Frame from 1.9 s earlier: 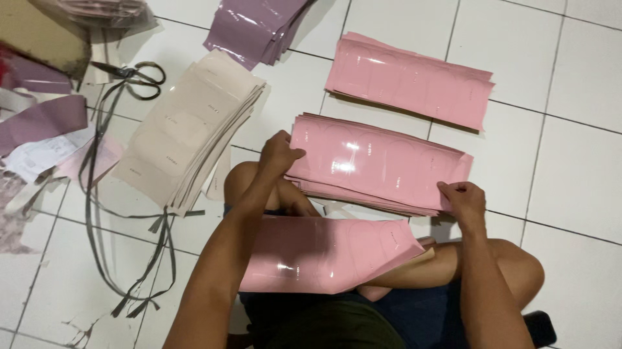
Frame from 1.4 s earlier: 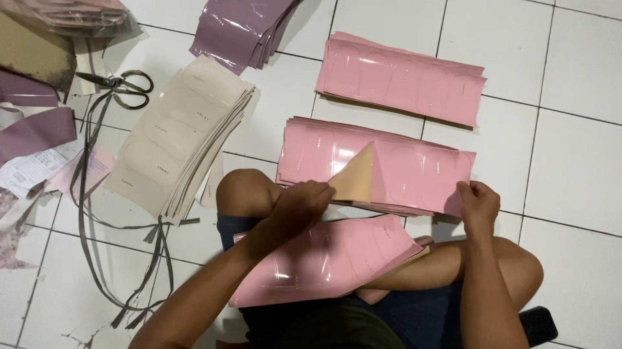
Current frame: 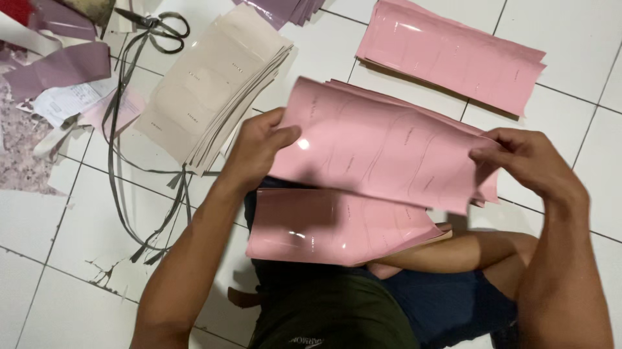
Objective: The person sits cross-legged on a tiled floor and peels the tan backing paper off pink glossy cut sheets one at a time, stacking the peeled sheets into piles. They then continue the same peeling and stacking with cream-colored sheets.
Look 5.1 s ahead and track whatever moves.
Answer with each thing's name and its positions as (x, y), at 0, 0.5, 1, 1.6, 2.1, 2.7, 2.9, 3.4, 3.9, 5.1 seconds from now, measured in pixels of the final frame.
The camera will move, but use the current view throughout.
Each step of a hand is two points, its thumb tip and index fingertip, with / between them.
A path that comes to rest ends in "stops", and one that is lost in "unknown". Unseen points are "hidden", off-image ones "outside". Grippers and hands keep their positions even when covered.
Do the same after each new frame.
glossy pink sheet: (379, 150) (343, 225) (343, 225) (343, 225) (343, 225) (343, 225) (343, 225) (343, 225) (337, 228) (386, 176)
glossy pink sheet: hidden (399, 143) (410, 144) (536, 86) (422, 142) (440, 162) (440, 163) (471, 66) (455, 55) (455, 55)
left hand: (296, 135)/(303, 127) (287, 146)/(285, 137) (359, 135)/(355, 127) (398, 135)/(381, 88) (354, 92)/(352, 81) (368, 147)/(367, 140) (365, 144)/(363, 141) (382, 20)/(381, 18) (330, 208)/(333, 189) (314, 131)/(315, 132)
right hand: (477, 154)/(474, 151) (452, 163)/(461, 160) (481, 147)/(505, 132) outside (515, 164)/(504, 163) (514, 182)/(510, 177) (520, 183)/(512, 179) (564, 102)/(561, 97) (369, 202)/(367, 180) (486, 183)/(481, 188)

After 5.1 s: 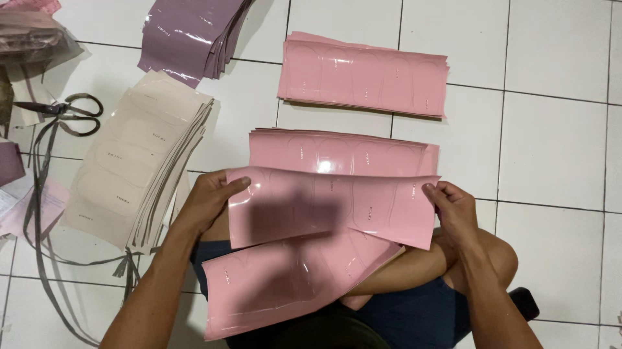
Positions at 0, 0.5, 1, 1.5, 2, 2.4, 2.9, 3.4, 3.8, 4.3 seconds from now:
glossy pink sheet: (332, 206) (378, 80) (357, 70) stops
glossy pink sheet: (296, 281) (296, 281) (296, 281) (289, 269) (277, 266) (286, 288) (331, 186) (334, 174) (317, 179) (350, 150)
left hand: (248, 182)/(251, 181) (292, 44)/(294, 61) (287, 193)/(286, 197) (246, 247)/(248, 239) (234, 241)/(234, 242) (275, 285)/(282, 258) (274, 153)/(273, 152) (275, 155)/(281, 149) (265, 162)/(270, 155) (270, 133)/(273, 129)
right hand: (426, 187)/(424, 193) (464, 52)/(458, 65) (344, 209)/(338, 196) (328, 246)/(321, 231) (336, 240)/(334, 232) (315, 272)/(309, 265) (387, 173)/(391, 166) (370, 161)/(372, 139) (340, 172)/(336, 157) (440, 147)/(437, 145)

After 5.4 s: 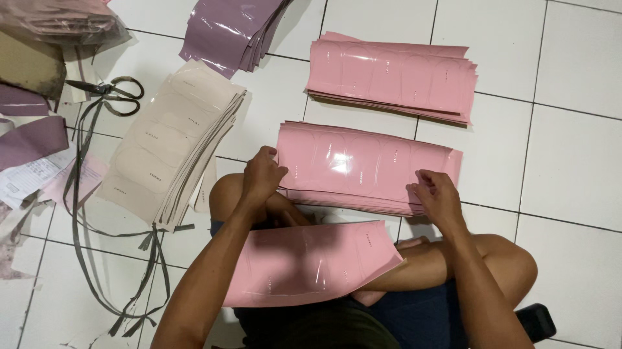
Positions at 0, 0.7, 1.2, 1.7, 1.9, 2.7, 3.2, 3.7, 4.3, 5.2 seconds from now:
glossy pink sheet: (360, 165) (383, 171) (469, 130) (388, 159) (374, 166) (361, 166) (366, 165) (363, 180) (311, 266) (311, 266)
glossy pink sheet: hidden hidden hidden hidden hidden hidden hidden hidden (362, 165) (425, 160)
left hand: (284, 170)/(273, 153) (332, 194)/(330, 186) (344, 180)/(357, 163) (308, 159)/(309, 159) (301, 158)/(297, 154) (269, 194)/(266, 187) (307, 166)/(296, 153) (296, 188)/(303, 176) (241, 215)/(240, 199) (447, 138)/(457, 123)
right hand: (412, 184)/(421, 171) (339, 184)/(327, 165) (555, 89)/(544, 98) (467, 153)/(464, 157) (447, 167)/(456, 163) (346, 230)/(345, 222) (431, 179)/(455, 171) (427, 178)/(442, 182) (445, 209)/(449, 206) (448, 165)/(470, 148)

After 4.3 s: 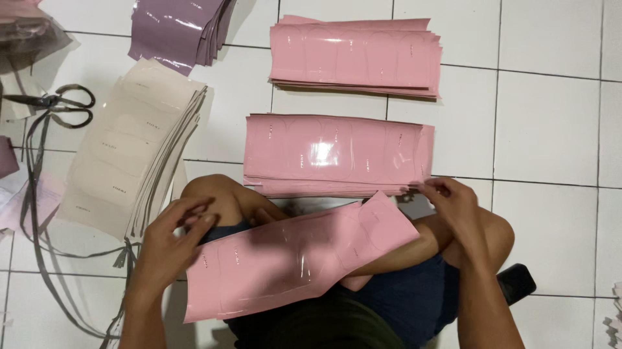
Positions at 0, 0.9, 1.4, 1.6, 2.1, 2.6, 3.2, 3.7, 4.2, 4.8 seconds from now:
glossy pink sheet: (301, 260) (301, 260) (301, 260) (301, 260) (301, 260) (288, 265) (277, 256) (287, 250) (330, 161) (355, 58)
glossy pink sheet: (335, 150) (391, 139) (352, 142) (348, 142) (378, 58) (355, 59) (355, 59) (355, 59) (355, 59) hidden
left hand: (212, 217)/(210, 200) (407, 114)/(416, 97) (281, 124)/(284, 127) (278, 141)/(281, 132) (277, 57)/(273, 51) (293, 225)/(287, 218) (249, 223)/(248, 214) (238, 234)/(241, 231) (246, 127)/(244, 127) (270, 64)/(259, 54)
right hand: (421, 185)/(425, 182) (412, 141)/(432, 122) (439, 133)/(437, 131) (412, 147)/(416, 138) (466, 73)/(462, 73) (324, 234)/(325, 218) (315, 240)/(304, 216) (317, 225)/(310, 219) (425, 150)/(422, 146) (445, 59)/(460, 47)

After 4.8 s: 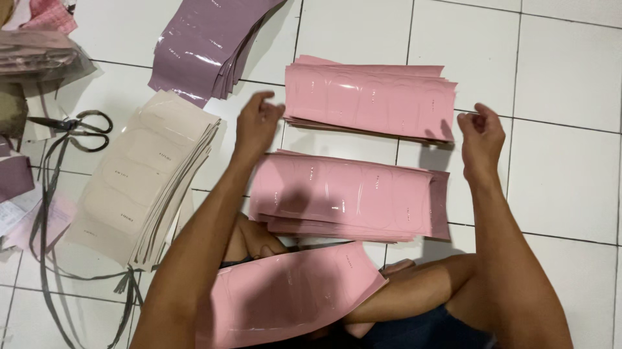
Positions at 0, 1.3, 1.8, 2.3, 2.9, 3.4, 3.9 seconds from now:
glossy pink sheet: (342, 194) (342, 199) (431, 161) (363, 194) (334, 193) stops
left hand: (284, 105)/(274, 93) (286, 194)/(279, 197) (355, 236)/(346, 189) (279, 174)/(282, 179) (269, 184)/(259, 179) (259, 188)/(251, 184) (268, 189)/(259, 179)
right hand: (459, 109)/(475, 97) (349, 207)/(355, 176) (490, 117)/(479, 131) (431, 190)/(427, 189) (401, 211)/(400, 205) (405, 205)/(413, 194) (398, 207)/(404, 194)

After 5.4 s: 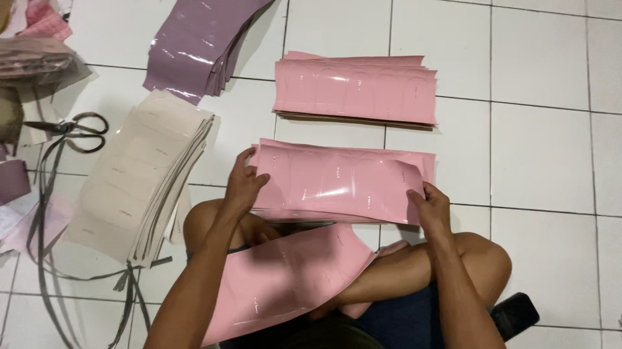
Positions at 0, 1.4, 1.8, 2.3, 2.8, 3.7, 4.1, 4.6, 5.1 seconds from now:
stack of glossy pink sheets: (355, 91) (355, 103) (366, 83) (370, 95) (361, 99) stops
left hand: (271, 174)/(260, 149) (302, 90)/(295, 87) (299, 93)/(300, 83) (302, 83)/(303, 83) (306, 97)/(300, 95) (281, 186)/(259, 157) (285, 204)/(272, 176) (266, 177)/(249, 160) (258, 177)/(258, 169)
right hand: (409, 190)/(414, 179) (407, 108)/(415, 113) (428, 106)/(437, 90) (433, 102)/(432, 101) (413, 106)/(421, 101) (390, 183)/(417, 158) (370, 207)/(386, 179) (383, 191)/(408, 172) (371, 204)/(381, 186)

